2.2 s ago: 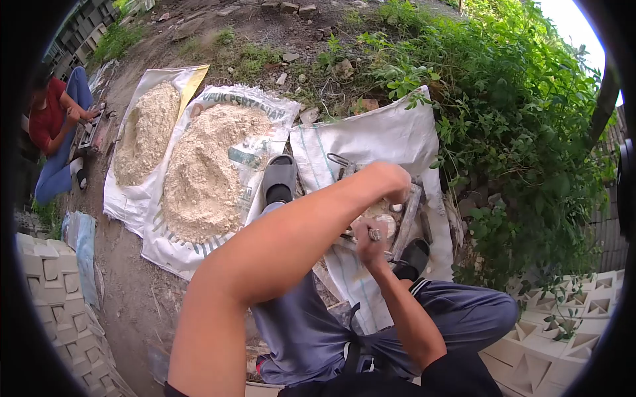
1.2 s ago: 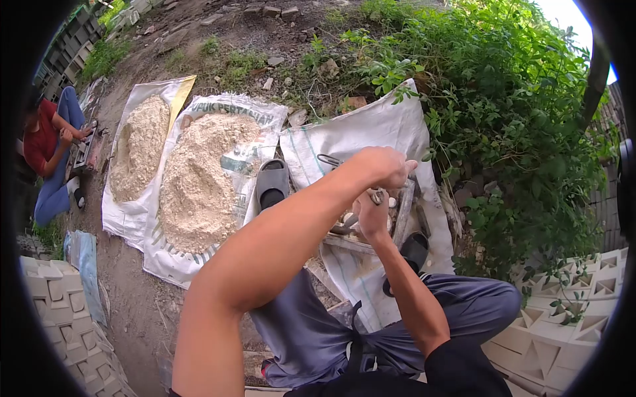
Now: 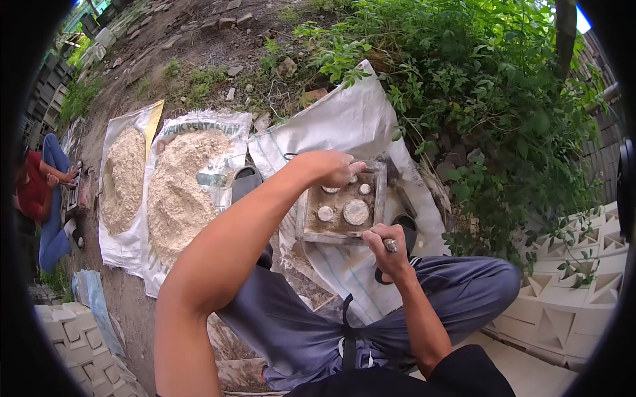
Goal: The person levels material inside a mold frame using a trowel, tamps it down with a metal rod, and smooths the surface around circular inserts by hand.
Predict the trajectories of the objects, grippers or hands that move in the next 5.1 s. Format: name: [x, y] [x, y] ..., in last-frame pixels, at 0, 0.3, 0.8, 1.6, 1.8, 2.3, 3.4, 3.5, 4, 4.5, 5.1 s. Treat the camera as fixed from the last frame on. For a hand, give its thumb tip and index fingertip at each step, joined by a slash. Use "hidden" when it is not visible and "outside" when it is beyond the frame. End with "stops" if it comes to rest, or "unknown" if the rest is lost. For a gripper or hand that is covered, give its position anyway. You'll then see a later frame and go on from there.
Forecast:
metal tamping rod with flat head: [384, 241] [391, 246] [382, 234] [392, 248] [398, 251] [393, 232] [387, 238] [394, 235] [396, 236] [386, 241] [386, 234]
left hand: [365, 165]/[351, 169] [361, 166]/[352, 170] [361, 165]/[348, 166] [348, 177]/[338, 174] stops
right hand: [368, 231]/[371, 240] [376, 237]/[376, 244] [367, 230]/[371, 237] [383, 234]/[382, 245] [382, 238]/[385, 247] [383, 224]/[384, 236] [376, 230]/[378, 239] [384, 230]/[386, 239] [388, 231]/[388, 241] [378, 232]/[381, 245] [376, 225]/[377, 235]

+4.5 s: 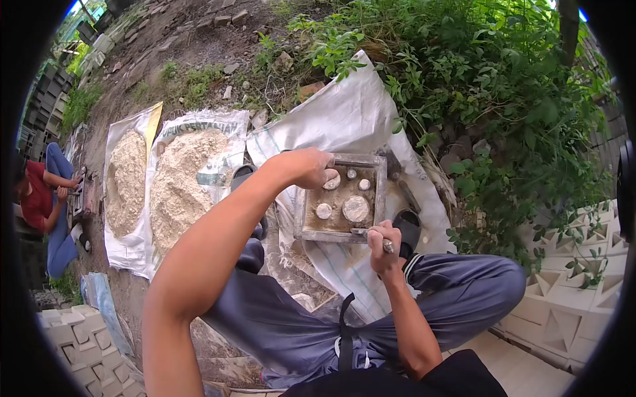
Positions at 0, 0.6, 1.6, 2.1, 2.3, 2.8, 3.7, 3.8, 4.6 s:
metal tamping rod with flat head: [383, 241] [383, 234] [392, 251] [396, 242] [368, 236] [387, 245] [375, 242] [374, 232] [328, 228]
right hand: [375, 232]/[378, 245] [372, 225]/[374, 234] [376, 236]/[379, 248] [381, 230]/[379, 242] [363, 226]/[367, 237] [375, 233]/[375, 245] [366, 229]/[369, 240] [363, 223]/[367, 236] [318, 216]/[326, 230]

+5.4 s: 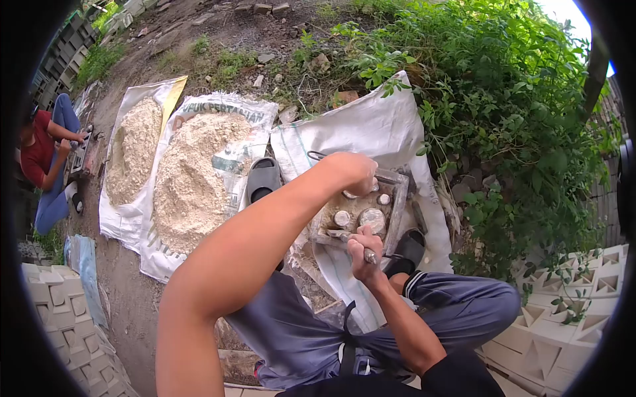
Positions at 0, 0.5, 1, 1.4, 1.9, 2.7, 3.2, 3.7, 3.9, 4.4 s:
metal tamping rod with flat head: [364, 250] [386, 258] [404, 260] [383, 249] [506, 200] [488, 158] [464, 150] [465, 152] [467, 153] [462, 151]
left hand: [375, 185]/[366, 178] [370, 187]/[360, 179] [375, 187]/[363, 178] [361, 192]/[353, 184] [396, 197]/[388, 190] [354, 206]/[346, 196] [351, 223]/[356, 211] [347, 230]/[357, 213] [351, 235]/[353, 228] [384, 238]/[383, 214]
right hand: [356, 240]/[359, 250] [385, 247]/[384, 259] [393, 244]/[391, 255] [373, 233]/[374, 247] [487, 186]/[495, 209] [480, 153]/[474, 173] [455, 144]/[451, 164] [456, 147]/[451, 165] [458, 151]/[452, 166] [456, 148]/[449, 162]

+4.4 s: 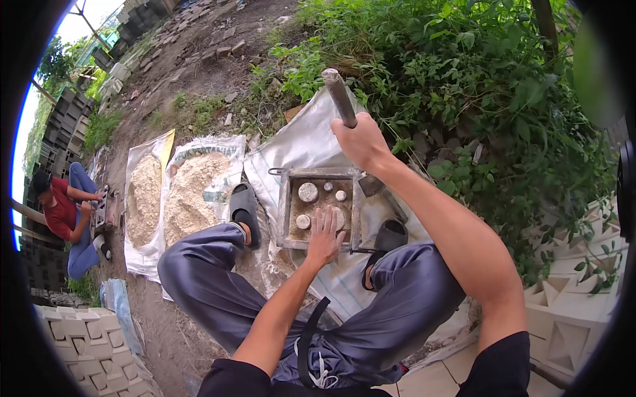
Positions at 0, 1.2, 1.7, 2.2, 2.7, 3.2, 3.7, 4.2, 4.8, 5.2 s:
metal tamping rod with flat head: [351, 124] [353, 126] [350, 129] [348, 132] [338, 132] [347, 128] [356, 128] [348, 129] [342, 131] [336, 136]
left hand: [344, 233]/[335, 210] [346, 203]/[348, 190] [346, 225]/[346, 218] [311, 236]/[316, 228] [332, 208]/[321, 204] [344, 211]/[333, 204] [330, 202]/[328, 201] [310, 232]/[310, 228] [308, 248]/[307, 245] [296, 239]/[292, 239]
right hand: [336, 124]/[344, 140] [337, 127]/[347, 144] [332, 130]/[344, 145] [332, 134]/[344, 148] [325, 132]/[339, 149] [331, 130]/[342, 141] [341, 128]/[350, 144] [333, 130]/[343, 144] [327, 133]/[338, 146] [319, 140]/[331, 151]

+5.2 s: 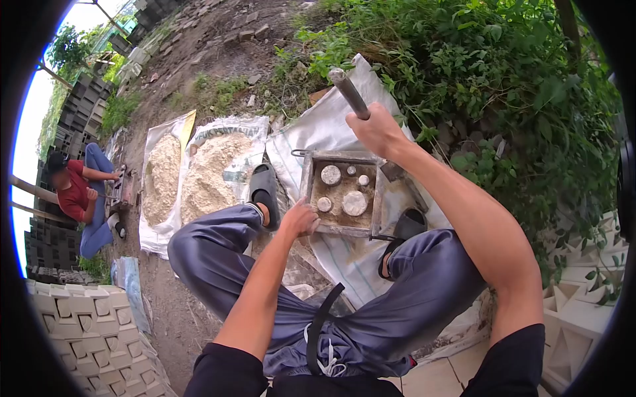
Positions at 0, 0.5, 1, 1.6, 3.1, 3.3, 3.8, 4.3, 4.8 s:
left hand: [316, 222]/[312, 221] [311, 221]/[311, 219] [344, 187]/[344, 173] [342, 182]/[342, 172] [340, 218]/[337, 212] [360, 224]/[350, 227] [367, 233]/[361, 231] [368, 221]/[366, 221] [366, 208]/[373, 181]

